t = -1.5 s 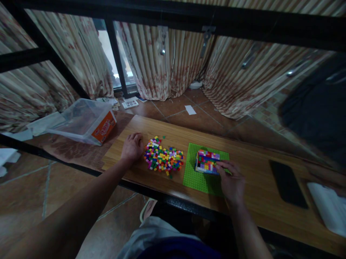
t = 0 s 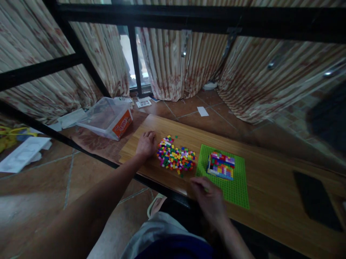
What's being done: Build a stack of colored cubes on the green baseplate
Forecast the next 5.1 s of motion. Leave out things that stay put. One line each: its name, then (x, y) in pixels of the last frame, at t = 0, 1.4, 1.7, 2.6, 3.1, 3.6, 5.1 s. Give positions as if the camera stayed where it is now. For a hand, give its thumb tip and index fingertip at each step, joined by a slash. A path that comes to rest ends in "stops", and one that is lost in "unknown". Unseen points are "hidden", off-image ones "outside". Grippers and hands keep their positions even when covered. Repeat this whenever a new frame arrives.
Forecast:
small dark green brick: hidden hidden (167, 164) (193, 182) (233, 181) (241, 175) (234, 167)
right hand: (195, 183)/(191, 181) (174, 166)/(169, 164) (167, 165)/(166, 166) (193, 184)/(190, 182) (234, 183)/(233, 180) (242, 179)/(242, 177) (237, 169)/(233, 167)

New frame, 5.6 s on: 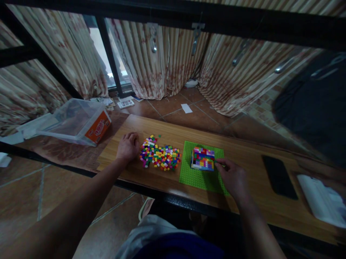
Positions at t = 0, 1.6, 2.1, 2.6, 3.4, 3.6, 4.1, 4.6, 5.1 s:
small dark green brick: (215, 162) hidden (222, 166) (226, 167) (215, 164) (214, 165) (214, 165) (213, 165) hidden

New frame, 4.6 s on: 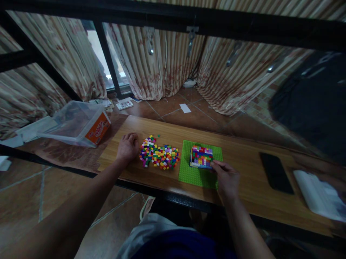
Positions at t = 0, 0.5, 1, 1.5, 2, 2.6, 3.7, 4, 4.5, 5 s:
small pink brick: hidden hidden hidden hidden hidden (160, 141) (163, 144) (186, 153) (208, 153) (210, 153)
left hand: (136, 141)/(138, 138) (135, 141)/(138, 138) (146, 137)/(149, 134) (149, 138)/(153, 137) (154, 142)/(157, 140) (160, 142)/(160, 143) (165, 148)/(164, 147) (187, 155)/(187, 158) (204, 160)/(210, 158) (209, 161)/(208, 162)
right hand: (211, 162)/(212, 161) (231, 161)/(231, 158) (231, 159)/(232, 154) stops

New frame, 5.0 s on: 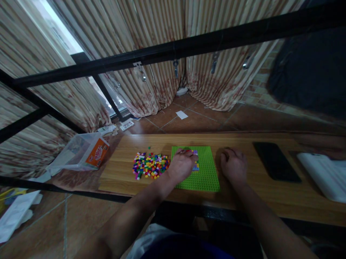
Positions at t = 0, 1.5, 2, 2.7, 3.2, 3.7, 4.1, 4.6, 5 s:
left hand: (195, 163)/(195, 164) (181, 168)/(186, 154) (152, 164)/(155, 158) (158, 159)/(159, 157) (153, 157)/(157, 152) (152, 162)/(148, 162) (153, 164)/(153, 162) (150, 160)/(149, 166) (152, 163)/(152, 167)

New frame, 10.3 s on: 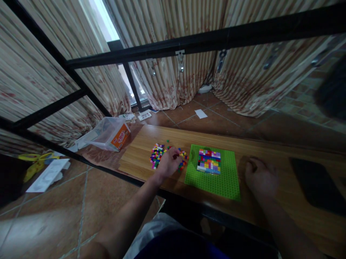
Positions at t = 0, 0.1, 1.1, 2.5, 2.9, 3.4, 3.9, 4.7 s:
small yellow brick: (179, 155) (180, 155) (180, 156) (209, 160) (210, 161) hidden hidden hidden
left hand: (182, 157)/(182, 157) (183, 158)/(182, 156) (182, 157)/(184, 158) (209, 164)/(212, 164) (209, 163)/(212, 164) (209, 168)/(210, 166) (208, 170)/(211, 166) (177, 151)/(178, 150)

